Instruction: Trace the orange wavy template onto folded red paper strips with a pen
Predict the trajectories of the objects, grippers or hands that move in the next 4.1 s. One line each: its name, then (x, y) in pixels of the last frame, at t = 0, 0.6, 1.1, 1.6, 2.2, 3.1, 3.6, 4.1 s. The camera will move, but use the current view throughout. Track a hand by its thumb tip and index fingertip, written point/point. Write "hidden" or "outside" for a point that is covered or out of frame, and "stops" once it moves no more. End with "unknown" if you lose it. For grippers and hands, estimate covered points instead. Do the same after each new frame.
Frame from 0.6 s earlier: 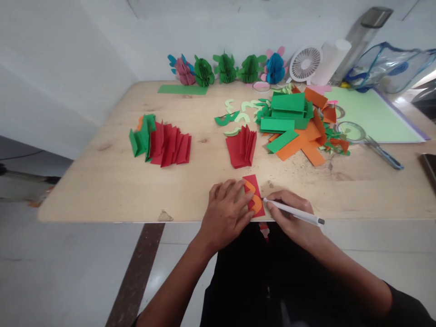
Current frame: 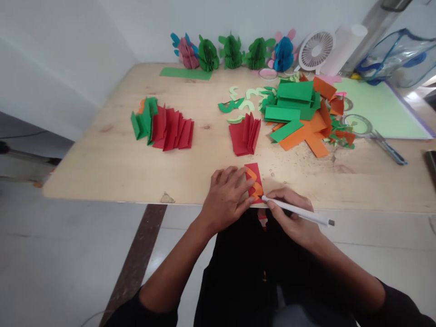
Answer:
white pen: (298, 211) (288, 221) (288, 213) (285, 213) (294, 208) (297, 205) (293, 209) (290, 209)
right hand: (270, 202)/(266, 200) (268, 204)/(259, 198) (262, 207)/(259, 208) (261, 206)/(257, 208) (269, 201)/(267, 203) (273, 197)/(272, 199) (266, 203)/(265, 206) (265, 203)/(263, 207)

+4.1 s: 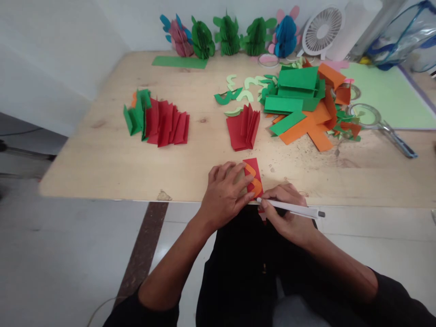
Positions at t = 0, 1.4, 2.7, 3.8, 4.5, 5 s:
white pen: (290, 207) (298, 200) (302, 204) (289, 214) (288, 213) (303, 207)
right hand: (264, 201)/(262, 204) (273, 191)/(272, 196) (274, 192)/(271, 190) (261, 206)/(259, 207) (262, 205)/(260, 207) (274, 198)/(271, 200)

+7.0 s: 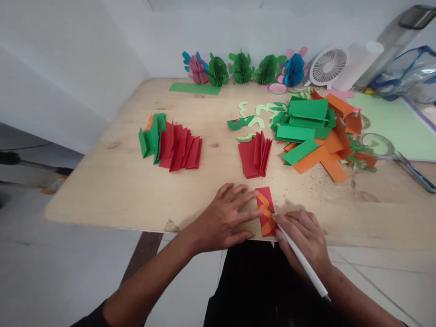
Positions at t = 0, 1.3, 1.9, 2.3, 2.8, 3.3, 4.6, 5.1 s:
white pen: (300, 257) (291, 215) (296, 224) (299, 224) (299, 209) (296, 208) (298, 208) (305, 253)
right hand: (281, 229)/(272, 218) (267, 203)/(262, 202) (272, 209)/(266, 207) (274, 211)/(268, 208) (270, 205)/(268, 207) (268, 206)/(266, 207) (270, 202)/(268, 203) (279, 227)/(269, 218)

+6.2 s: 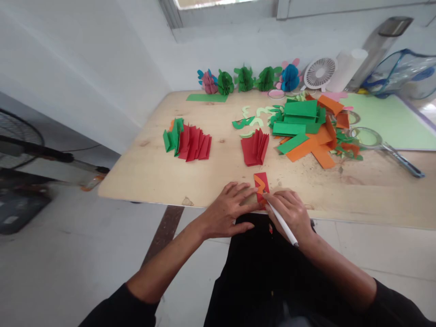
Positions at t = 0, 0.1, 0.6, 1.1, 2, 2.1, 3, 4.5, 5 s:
white pen: (281, 222) (283, 223) (284, 222) (293, 199) (285, 200) (286, 200) (292, 206) stops
left hand: (254, 228)/(264, 206) (253, 228)/(262, 207) (248, 224)/(257, 206) (246, 220)/(257, 207) stops
right hand: (268, 206)/(261, 197) (268, 206)/(260, 197) (269, 205)/(261, 195) (269, 195)/(264, 192) (265, 194)/(262, 193) (266, 194)/(263, 194) (270, 198)/(268, 198) (271, 199)/(269, 202) (269, 200)/(267, 203)

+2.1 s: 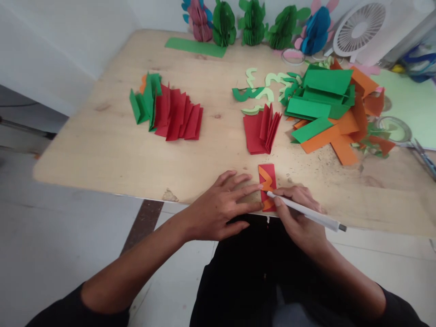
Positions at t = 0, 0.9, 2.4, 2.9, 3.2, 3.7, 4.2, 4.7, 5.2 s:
white pen: (306, 211) (313, 219) (316, 223) (314, 222) (310, 222) (313, 216) (310, 215) stops
right hand: (277, 198)/(274, 198) (283, 203)/(279, 203) (283, 205)/(282, 209) (281, 206)/(279, 210) (278, 208)/(275, 212) (280, 206)/(278, 209) (279, 204)/(277, 208) stops

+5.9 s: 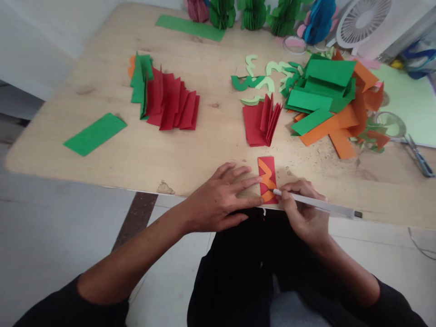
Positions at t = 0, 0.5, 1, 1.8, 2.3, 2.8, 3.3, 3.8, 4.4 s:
white pen: (317, 203) (324, 214) (311, 218) (308, 217) (304, 215) (318, 213) (335, 212) stops
orange wavy paper template: (267, 181) (270, 183) (270, 184) (275, 187) (272, 185) (302, 196) (328, 191) stops
left hand: (247, 215)/(262, 204) (252, 217)/(266, 201) (268, 188)/(263, 181) (266, 185)/(265, 187) (256, 169)/(264, 167) (274, 177)/(279, 180) (281, 170)/(286, 154) (258, 165)/(258, 163) (260, 164)/(260, 166)
right hand: (282, 191)/(282, 194) (294, 195)/(287, 186) (293, 199)/(289, 189) (296, 198)/(290, 189) (295, 199)/(288, 188) (299, 196)/(296, 183) (317, 188)/(314, 179) (322, 189)/(318, 182) (317, 189)/(315, 182)

